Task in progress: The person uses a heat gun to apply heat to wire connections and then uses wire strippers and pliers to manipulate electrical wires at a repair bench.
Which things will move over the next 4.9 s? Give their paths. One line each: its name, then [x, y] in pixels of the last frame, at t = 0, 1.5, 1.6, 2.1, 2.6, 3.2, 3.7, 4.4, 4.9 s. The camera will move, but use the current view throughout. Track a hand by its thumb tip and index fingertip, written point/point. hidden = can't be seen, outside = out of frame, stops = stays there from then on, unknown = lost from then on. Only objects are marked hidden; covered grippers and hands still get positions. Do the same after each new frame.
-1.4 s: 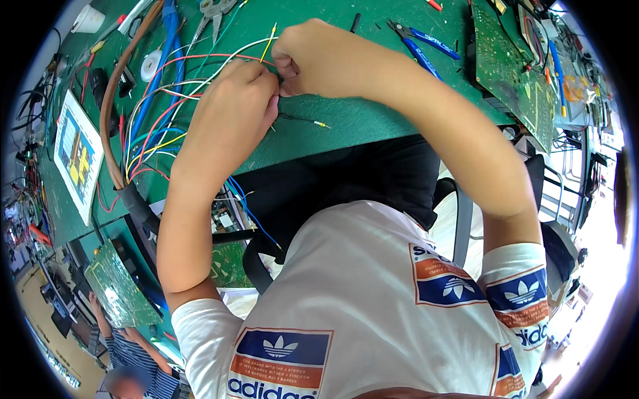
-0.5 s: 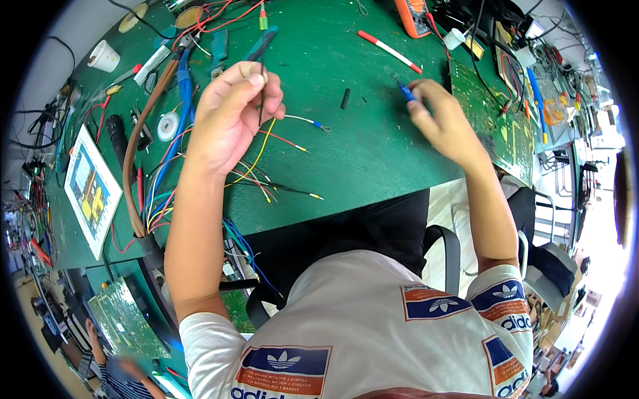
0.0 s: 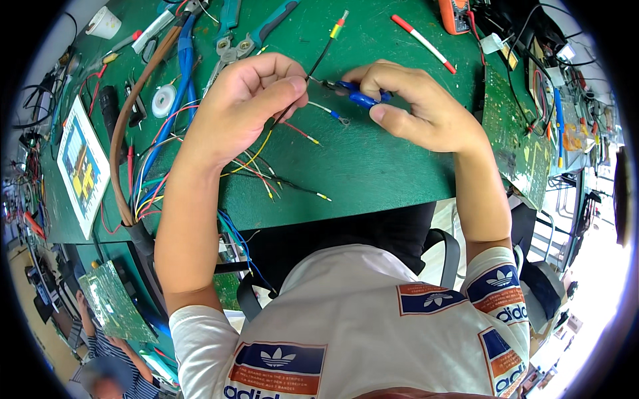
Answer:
blue-handled flush cutters: [354, 93] [363, 106] [362, 108] [356, 114] [362, 113] [363, 114] [384, 85] [318, 241] [303, 236]
black wire with yellow label and red ferrule: [323, 54] [338, 69] [334, 72] [335, 78] [340, 79] [341, 80] [348, 56] [321, 202] [301, 192]
long yellow wire: [262, 148] hidden hidden hidden hidden hidden [280, 134] stops
left hand: [303, 81]/[304, 89] [312, 113]/[321, 89] [312, 121]/[328, 96] [313, 128]/[332, 101] [322, 128]/[339, 102] [321, 130]/[339, 102] [246, 164]/[264, 138] [262, 177]/[261, 168] [255, 185]/[260, 175]
right hand: [373, 114]/[377, 101] [357, 126]/[345, 90] [354, 127]/[341, 93] [351, 128]/[343, 100] [353, 129]/[344, 100] [354, 130]/[345, 101] [373, 101]/[371, 82] [319, 251]/[298, 242] [301, 242]/[283, 235]

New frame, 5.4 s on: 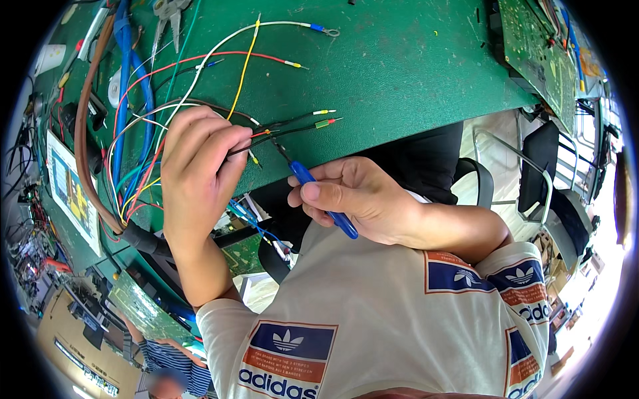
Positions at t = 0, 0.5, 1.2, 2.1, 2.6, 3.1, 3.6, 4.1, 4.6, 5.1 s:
blue-handled flush cutters: [310, 183] [306, 179] [309, 180] [395, 178] [419, 142] [432, 36] outside [446, 11] stops
black wire with yellow label and red ferrule: [292, 131] [292, 130] [293, 129] [380, 126] [389, 65] outside outside [204, 168] [192, 199] [188, 176]
teal-handled wire stripper pliers: [170, 9] [170, 9] [170, 9] [170, 9] [170, 9] [170, 9] [170, 9] [170, 9] outside hidden
left hand: [239, 147]/[241, 131] [238, 149]/[239, 132] [243, 149]/[244, 132] [309, 190]/[382, 161] [330, 148]/[394, 88] outside [286, 21]/outside [218, 172]/[211, 164] [215, 208]/[209, 208] [207, 197]/[209, 179]
right hand: [304, 191]/[288, 192] [303, 188]/[288, 194] [306, 190]/[290, 191] [395, 207]/[376, 156] [410, 157]/[396, 122] [421, 53]/[430, 16] [413, 16]/outside outside outside unknown

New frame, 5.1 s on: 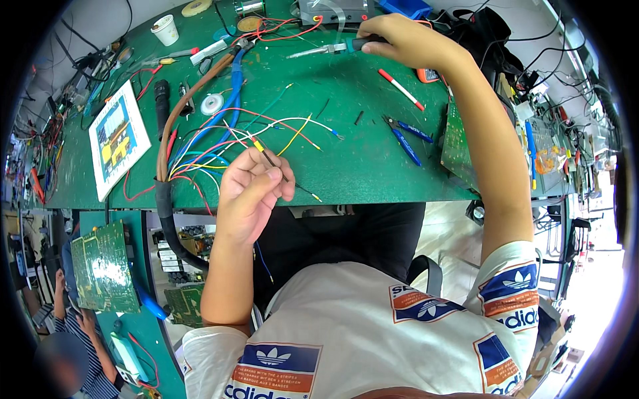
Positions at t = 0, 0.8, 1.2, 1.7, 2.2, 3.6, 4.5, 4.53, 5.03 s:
black wire with yellow label and red ferrule: [267, 158] [334, 26] [335, 61] [326, 80] [354, 165] [350, 203] [355, 198] stops
teal-handled wire stripper pliers: [339, 47] outside outside [509, 88] [410, 187] [393, 221] [377, 231] stops
thin silvery-white wire strand: [338, 16] [364, 11] [360, 27] [360, 84] [360, 84] [360, 84] [360, 84] [360, 84] hidden
left hand: [270, 170]/[272, 166] [327, 37]/[322, 31] [323, 65]/[322, 62] [325, 97]/[320, 95] [362, 170]/[357, 161] [357, 210]/[357, 197] [361, 205]/[356, 191] stops
right hand: [366, 49]/[362, 39] [386, 20]/[382, 24] outside [514, 122]/[488, 116] [437, 214]/[390, 185] [374, 254]/[368, 213] [361, 253]/[360, 207] stops

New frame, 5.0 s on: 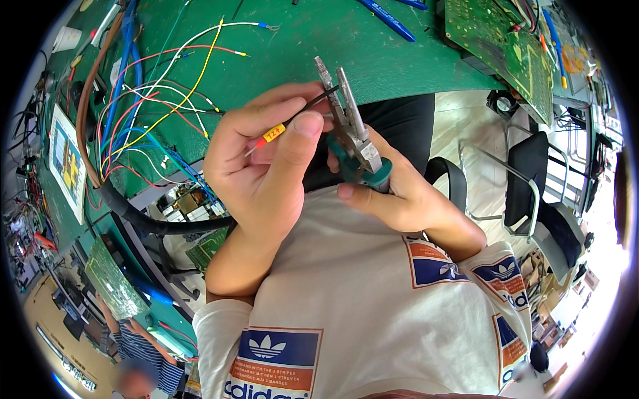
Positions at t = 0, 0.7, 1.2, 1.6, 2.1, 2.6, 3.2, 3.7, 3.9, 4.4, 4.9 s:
black wire with yellow label and red ferrule: [291, 120] [293, 123] [282, 120] hidden hidden hidden hidden [329, 112] [341, 101] [297, 134] [293, 134]
teal-handled wire stripper pliers: [365, 153] [367, 154] [358, 151] [353, 155] [349, 176] [345, 169] [358, 164] [360, 151] [364, 146] [367, 146] [367, 150]
left hand: [309, 125]/[292, 104] [308, 127]/[298, 108] [298, 127]/[285, 107] [301, 158]/[279, 137] [309, 187]/[281, 163] [312, 186]/[275, 167] [307, 141]/[303, 136] [323, 118]/[315, 112] [334, 111]/[320, 105] [320, 116]/[313, 110] [319, 116]/[316, 111]
right hand: [338, 195]/[327, 124] [339, 194]/[333, 141] [344, 180]/[341, 129] [363, 176]/[363, 117] [372, 178]/[368, 127] [374, 166]/[364, 117] [357, 189]/[342, 139] [342, 185]/[337, 159] [336, 178]/[331, 149] [339, 178]/[329, 137] [341, 176]/[332, 128]

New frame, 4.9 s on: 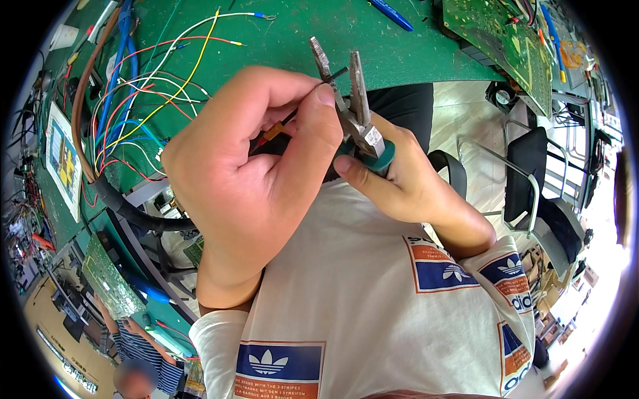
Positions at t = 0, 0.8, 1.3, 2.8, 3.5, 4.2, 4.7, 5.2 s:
black wire with yellow label and red ferrule: [290, 117] [298, 116] [322, 108] [295, 132] [304, 114] [313, 98] [314, 104] [312, 109]
teal-handled wire stripper pliers: [366, 138] [377, 139] [391, 136] [370, 142] [354, 157] [356, 138] [364, 149] [372, 150]
left hand: [316, 97]/[313, 93] [320, 96]/[317, 90] [332, 96]/[326, 94] [320, 121]/[314, 114] [307, 180]/[281, 159] [307, 127]/[301, 113] [324, 122]/[309, 121] [315, 115]/[311, 109]
right hand: [339, 165]/[330, 116] [340, 167]/[329, 120] [344, 163]/[338, 125] [352, 156]/[354, 110] [389, 141]/[379, 96] [347, 157]/[337, 118] [351, 176]/[325, 109] [355, 173]/[332, 116]

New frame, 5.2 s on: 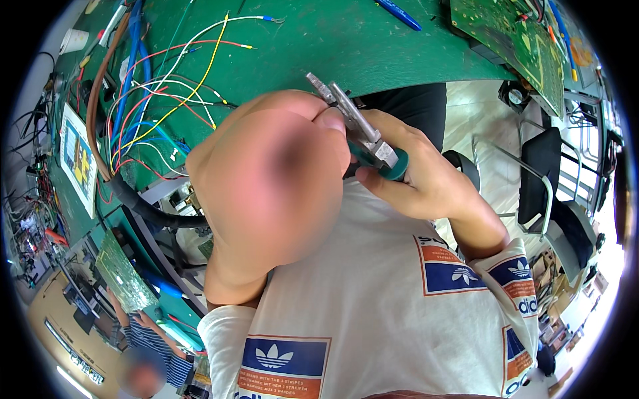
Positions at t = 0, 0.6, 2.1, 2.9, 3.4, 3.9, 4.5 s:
black wire with yellow label and red ferrule: [319, 113] [310, 144] [333, 112] [295, 146] [285, 143] [299, 136] [304, 132]
teal-handled wire stripper pliers: [381, 151] [390, 148] [376, 151] [372, 141] [370, 151] [380, 150] [388, 147]
left hand: [322, 118]/[319, 112] [326, 119]/[323, 118] [329, 120]/[326, 120] [331, 123]/[320, 118] [314, 123]/[306, 111] [329, 119]/[318, 112] [336, 116]/[325, 110]
right hand: [365, 174]/[342, 118] [365, 174]/[354, 136] [362, 173]/[355, 137] [349, 162]/[345, 130] [347, 173]/[333, 108] [352, 172]/[337, 112] [357, 178]/[341, 139]

